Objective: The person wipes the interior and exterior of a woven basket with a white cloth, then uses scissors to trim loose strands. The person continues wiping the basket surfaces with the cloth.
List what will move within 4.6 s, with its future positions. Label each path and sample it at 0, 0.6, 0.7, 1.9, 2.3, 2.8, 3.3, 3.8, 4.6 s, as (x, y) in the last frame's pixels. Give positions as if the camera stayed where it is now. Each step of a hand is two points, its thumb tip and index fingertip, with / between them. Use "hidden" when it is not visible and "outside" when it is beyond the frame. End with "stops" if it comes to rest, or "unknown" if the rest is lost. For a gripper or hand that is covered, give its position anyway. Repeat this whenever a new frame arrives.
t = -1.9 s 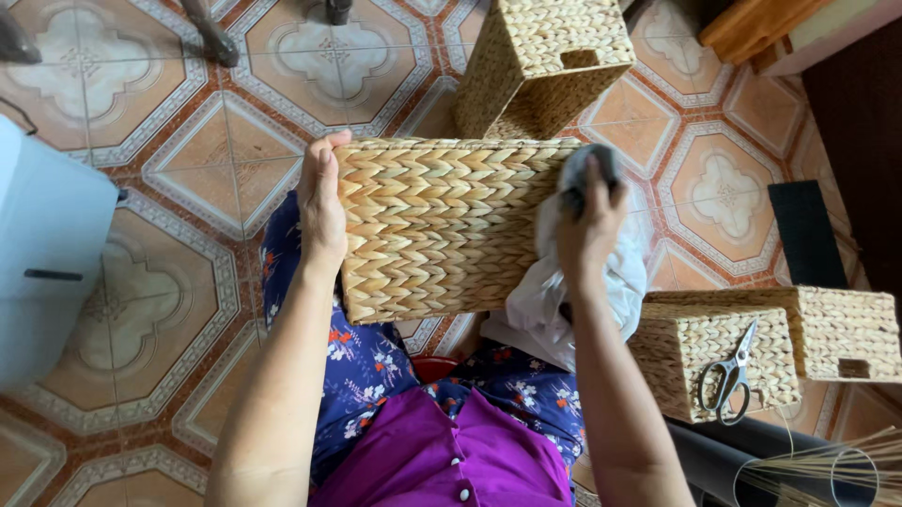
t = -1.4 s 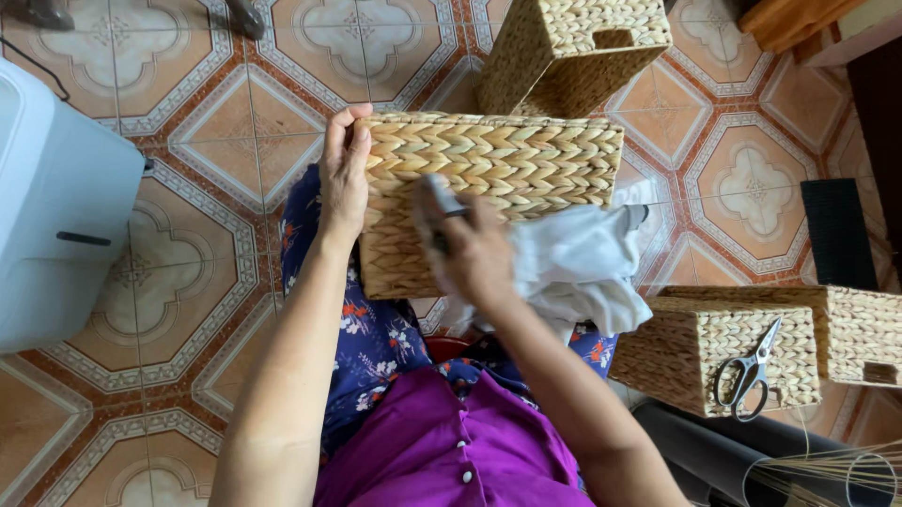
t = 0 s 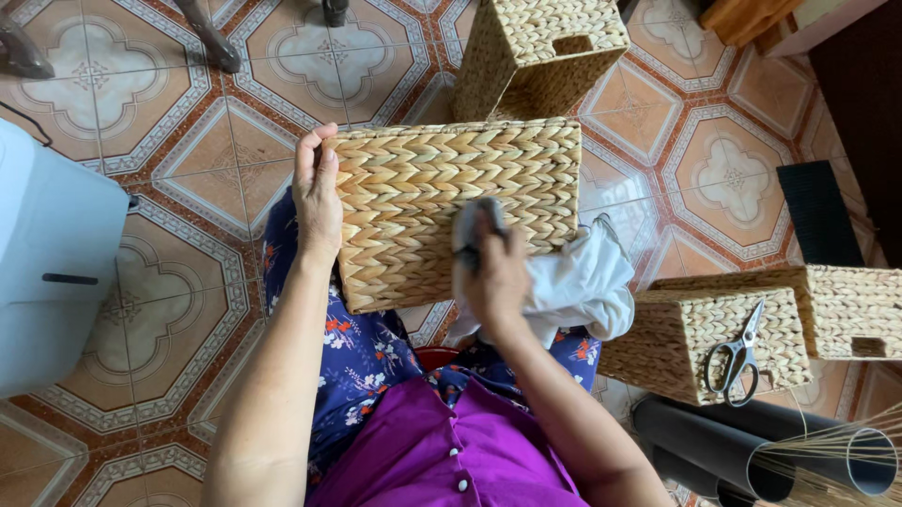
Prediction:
white cloth with dark trim: (552, 282) (549, 268) (547, 264) (476, 253) (538, 270) (502, 284) (537, 290) (482, 296) (498, 259)
left hand: (328, 150)/(333, 133) (330, 155)/(337, 141) (329, 156)/(337, 141) (296, 160)/(334, 142) (308, 161)/(333, 146) (309, 152)/(330, 136) (321, 150)/(334, 136) (316, 157)/(331, 140) (320, 150)/(333, 135)
right hand: (467, 258)/(479, 219) (566, 179)/(579, 146) (572, 179)/(593, 145) (351, 219)/(342, 174) (541, 200)/(549, 177) (380, 286)/(376, 237) (540, 259)/(548, 231) (370, 285)/(359, 238) (393, 219)/(391, 183)

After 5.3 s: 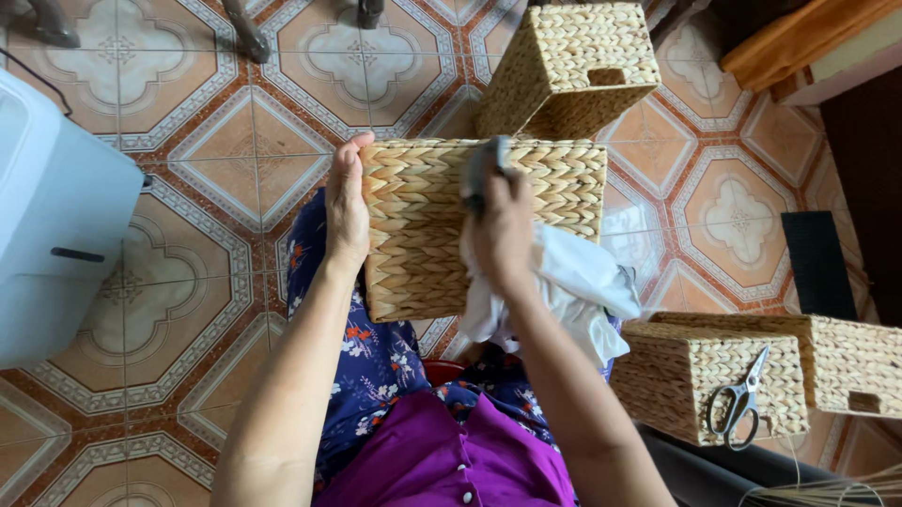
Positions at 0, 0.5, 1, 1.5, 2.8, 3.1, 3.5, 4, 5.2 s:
woven rectangular basket: (479, 228) (482, 229) (484, 227) (482, 227) (484, 229) (484, 230) (478, 230) (481, 226) (485, 266)
white cloth with dark trim: (547, 275) (551, 301) (533, 309) (558, 308) (537, 278) (508, 276) (564, 288) (502, 307) (582, 341)
left hand: (349, 156)/(369, 142) (350, 158)/(370, 143) (361, 158)/(367, 140) (361, 159)/(370, 140) (347, 161)/(369, 143) (336, 162)/(368, 146) (341, 164)/(367, 146) (352, 163)/(366, 140) (351, 179)/(357, 189)
right hand: (481, 207)/(483, 176) (502, 284)/(498, 250) (411, 310)/(407, 274) (567, 270)/(579, 240) (454, 199)/(463, 160) (409, 216)/(395, 174) (604, 214)/(621, 173) (386, 309)/(388, 246) (621, 311)/(624, 272)

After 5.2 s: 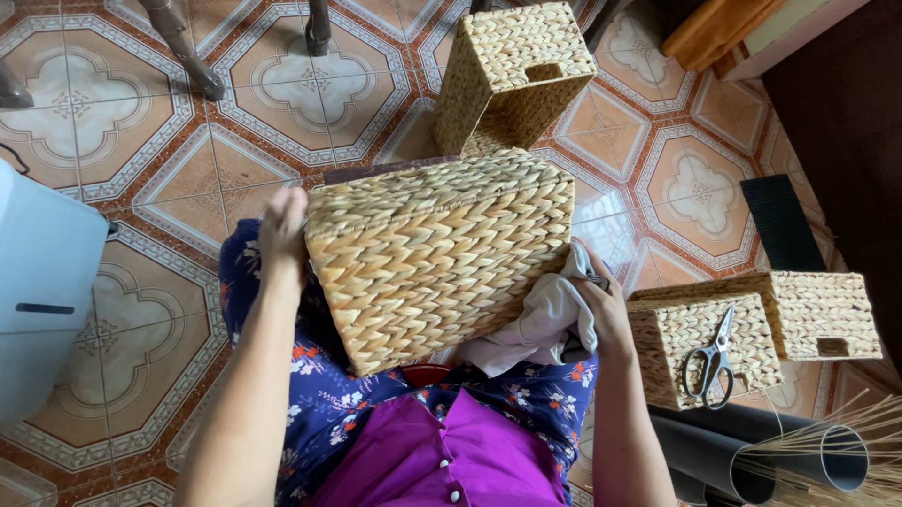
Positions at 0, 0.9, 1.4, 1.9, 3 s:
woven rectangular basket: (440, 256) (445, 250) (445, 262) (467, 239) (499, 228)
white cloth with dark trim: (544, 315) (653, 330) (709, 374) (788, 414) (535, 371)
left hand: (296, 189)/(308, 200) (334, 220)/(300, 191) (337, 241)/(326, 220) (323, 250)/(304, 190) (395, 314)/(393, 303)
right hand: (575, 281)/(575, 244) (663, 279)/(653, 263) (629, 277)/(623, 250) (642, 307)/(646, 271) (543, 345)/(536, 312)

